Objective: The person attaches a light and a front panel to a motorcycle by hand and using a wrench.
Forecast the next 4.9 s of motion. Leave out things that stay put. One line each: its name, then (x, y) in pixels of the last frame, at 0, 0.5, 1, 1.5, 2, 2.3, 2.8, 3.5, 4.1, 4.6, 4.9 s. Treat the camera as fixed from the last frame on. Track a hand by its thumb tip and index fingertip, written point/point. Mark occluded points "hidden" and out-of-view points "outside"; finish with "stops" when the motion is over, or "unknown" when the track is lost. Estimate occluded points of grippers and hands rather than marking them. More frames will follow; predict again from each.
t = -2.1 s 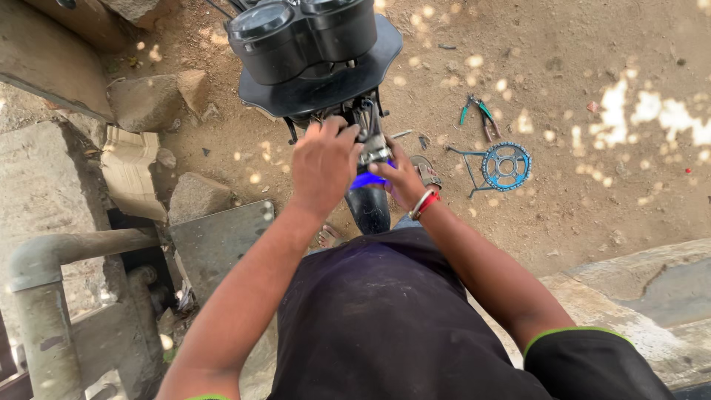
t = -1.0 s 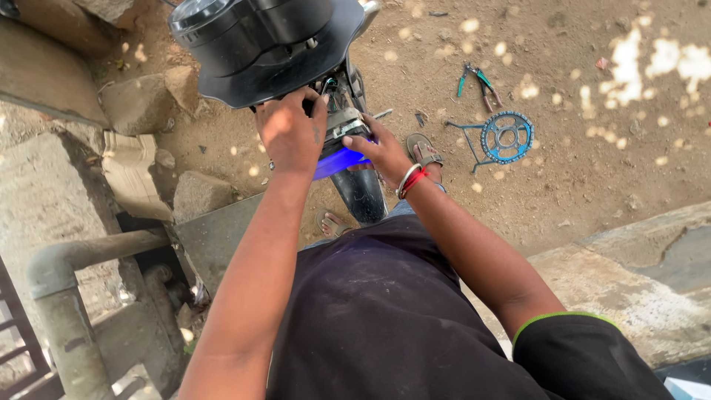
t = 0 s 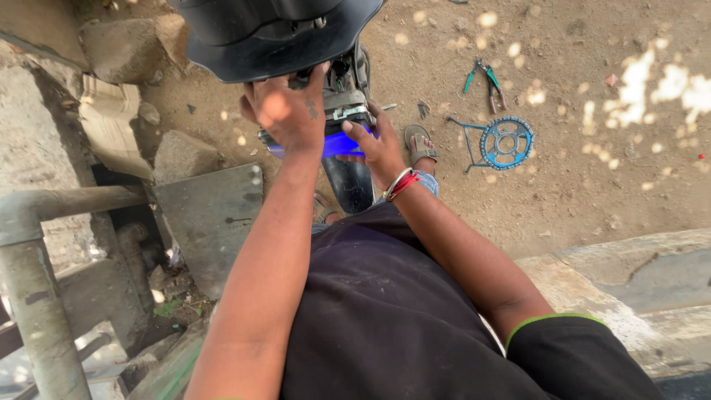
blue-glowing LED headlight: (337, 128) (333, 126) (327, 157) (327, 157) (327, 157) (327, 157) (327, 157) (327, 157) (327, 157) (327, 157) (333, 148)
bundle of black wires: (302, 80) (305, 87) (309, 96) (312, 94) (309, 92) (308, 95) (315, 92) (319, 86) (321, 88) (321, 89) (311, 89)
left hand: (323, 71)/(298, 78) (326, 76)/(295, 71) (307, 103)/(291, 82) (303, 108)/(300, 94) (306, 125)/(306, 74) (313, 129)/(292, 77) (322, 114)/(298, 78) (310, 104)/(305, 76) (318, 111)/(304, 74) (309, 95)/(302, 72) (294, 84)/(290, 72)
right hand: (353, 127)/(364, 105) (328, 127)/(355, 79) (323, 94)/(329, 75) (325, 78)/(351, 94) (326, 77)/(338, 69) (347, 66)/(361, 85) (341, 65)/(355, 48) (327, 94)/(343, 59) (343, 81)/(340, 69) (335, 95)/(326, 65) (370, 134)/(385, 122)

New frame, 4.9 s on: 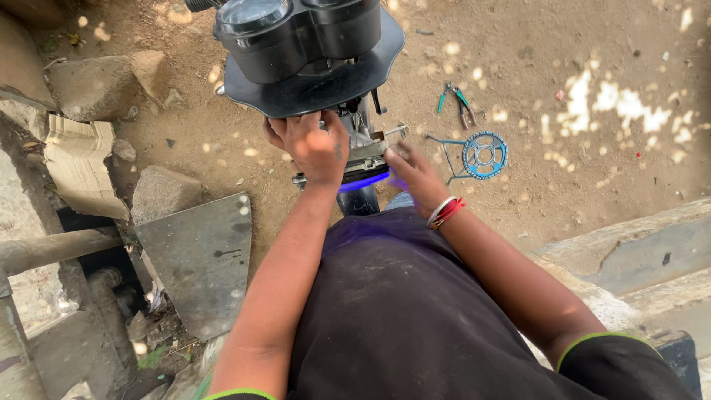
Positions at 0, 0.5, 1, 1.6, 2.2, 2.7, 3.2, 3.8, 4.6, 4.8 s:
blue-glowing LED headlight: (361, 167) (356, 158) (350, 156) (344, 145) (342, 146) (336, 145) (348, 136) (347, 139) (351, 130) (351, 131)
bundle of black wires: (339, 114) (328, 121) (321, 123) hidden hidden hidden hidden hidden hidden hidden
left hand: (323, 111)/(320, 100) (333, 120)/(328, 106) (307, 154)/(305, 141) (310, 136)/(291, 128) (314, 136)/(267, 113) (306, 139)/(286, 124) (314, 138)/(294, 117) (313, 143)/(302, 122) (314, 134)/(292, 115) (304, 129)/(305, 123)
right hand: (389, 152)/(397, 140) (368, 148)/(383, 133) (379, 136)/(376, 136) (376, 119)/(365, 129) (371, 132)/(362, 141) (360, 142)/(367, 128) (369, 138)/(383, 119) (372, 136)/(384, 120) (368, 121)/(375, 114) (368, 120)/(377, 118)

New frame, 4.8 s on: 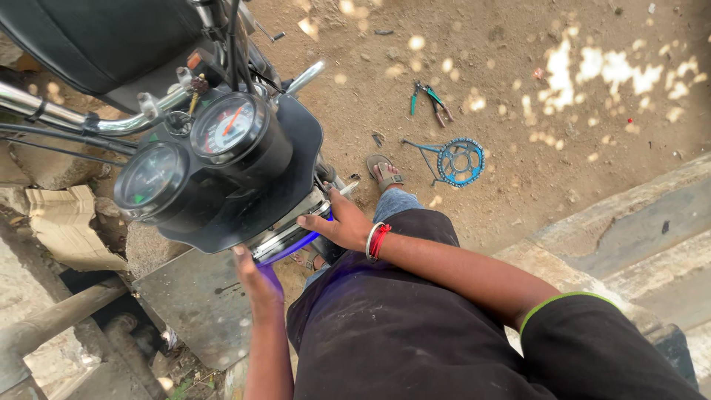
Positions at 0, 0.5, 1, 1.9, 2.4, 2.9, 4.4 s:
blue-glowing LED headlight: (286, 237) (286, 235) (290, 233) (280, 238) (298, 230) (309, 217) (299, 216)
left hand: (236, 248)/(245, 222) (237, 248)/(245, 220) (240, 247)/(250, 226) (245, 241)/(246, 222) (265, 238)/(256, 225) (269, 229)/(245, 214) (269, 252)/(246, 215)
right hand: (303, 219)/(320, 196) (302, 219)/(317, 189) (304, 217)/(322, 179) (293, 218)/(322, 176) (313, 211)/(323, 186) (337, 190)/(327, 184) (315, 194)/(325, 190)

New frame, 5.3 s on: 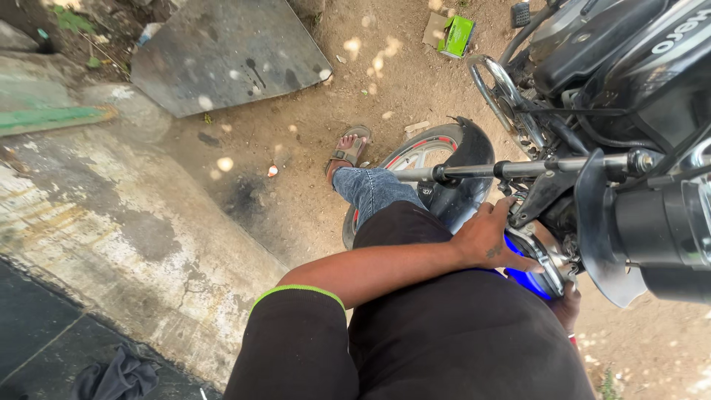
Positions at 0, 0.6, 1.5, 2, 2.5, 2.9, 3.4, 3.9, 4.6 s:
blue-glowing LED headlight: (538, 262) (531, 264) (498, 242) (523, 259) (522, 250) (522, 255) (521, 252) (535, 258) (541, 275)
left hand: (537, 276)/(510, 197) (544, 264)/(506, 195) (486, 202)/(492, 175) (507, 238)/(468, 219) (487, 222)/(436, 220) (487, 217)/(446, 222) (487, 218)/(438, 222) (518, 231)/(461, 226) (532, 233)/(489, 237)
right hand: (571, 279)/(546, 264) (562, 278)/(531, 255) (540, 260)/(522, 240) (556, 274)/(533, 236) (570, 279)/(542, 248) (573, 280)/(537, 247) (571, 278)/(538, 247) (578, 279)/(539, 246) (518, 315)/(531, 299)

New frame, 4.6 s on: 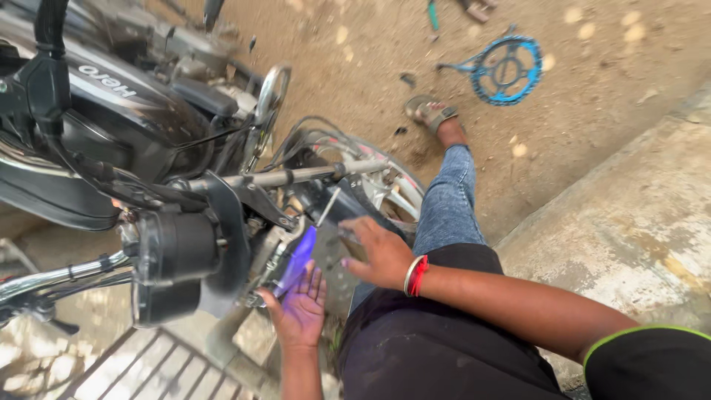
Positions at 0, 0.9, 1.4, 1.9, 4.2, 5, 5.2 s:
left hand: (258, 293)/(302, 266) (475, 384)/(476, 379) (388, 285)/(379, 267) (374, 296)/(364, 278) (488, 381)/(490, 372) outside outside
right hand: (344, 266)/(342, 222) (469, 388)/(488, 345) outside outside outside outside outside

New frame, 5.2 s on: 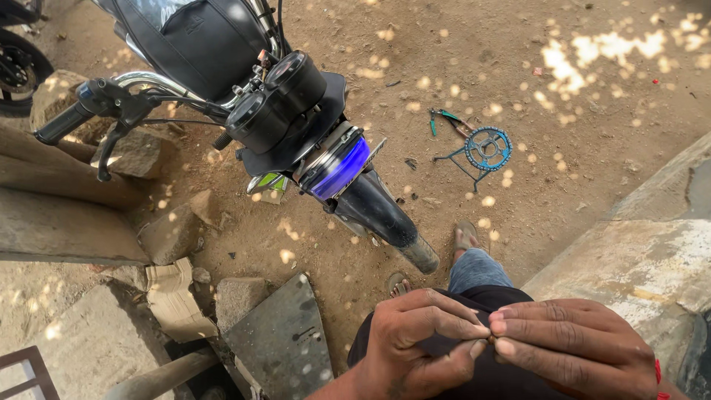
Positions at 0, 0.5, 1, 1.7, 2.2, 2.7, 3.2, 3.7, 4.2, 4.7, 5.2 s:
blue-glowing LED headlight: (334, 164) (334, 164) (357, 165) (359, 188) (355, 171) (356, 173) (358, 163) (356, 155) (354, 151) (358, 143) (356, 157)
small metal bolt: (492, 337) (439, 175) (419, 115) (356, 132) (357, 126) (354, 123) (352, 130) stops
left hand: (480, 347)/(477, 334) (399, 188)/(400, 178) (354, 171)/(356, 183) (348, 192)/(345, 206) (345, 172)/(339, 188) (348, 173)/(342, 191) (351, 162)/(345, 182) (350, 153)/(346, 171) (339, 147)/(337, 165) (338, 147)/(342, 164) (334, 149)/(339, 172)
right hand: (520, 359)/(503, 341) (533, 123)/(520, 129) (428, 128)/(418, 123) (360, 140)/(354, 140) (363, 134)/(357, 132) (360, 130)/(354, 127) (355, 133)/(356, 134) (356, 128)/(355, 130) (355, 132)/(353, 132) (350, 137)/(354, 129) (335, 149)/(347, 139)

